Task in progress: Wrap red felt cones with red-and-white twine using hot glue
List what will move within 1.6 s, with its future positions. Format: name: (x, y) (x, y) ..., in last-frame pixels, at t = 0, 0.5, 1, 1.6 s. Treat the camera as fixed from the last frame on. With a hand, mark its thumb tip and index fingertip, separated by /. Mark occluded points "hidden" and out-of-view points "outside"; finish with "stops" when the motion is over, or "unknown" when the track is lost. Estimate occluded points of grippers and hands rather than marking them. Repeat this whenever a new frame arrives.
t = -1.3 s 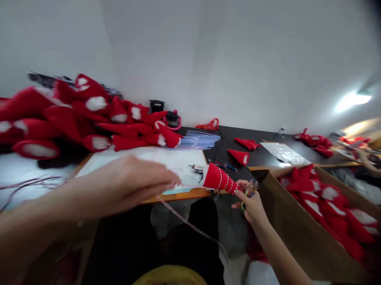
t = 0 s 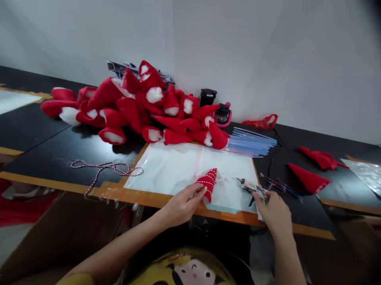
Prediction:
red felt cone with twine spiral: (207, 183) (211, 188) (210, 188) (213, 191)
red-and-white twine: (206, 185) (211, 191) (210, 192) (213, 194)
small scissors: (265, 196) (285, 209) (263, 206) (247, 192)
white hot glue gun: (255, 190) (271, 197) (250, 194) (235, 182)
left hand: (199, 200)/(209, 190) (205, 208)/(213, 202) (204, 205)/(211, 199) (209, 208)/(216, 206)
right hand: (255, 193)/(263, 194) (262, 205)/(264, 199) (242, 205)/(242, 190) (229, 192)/(227, 182)

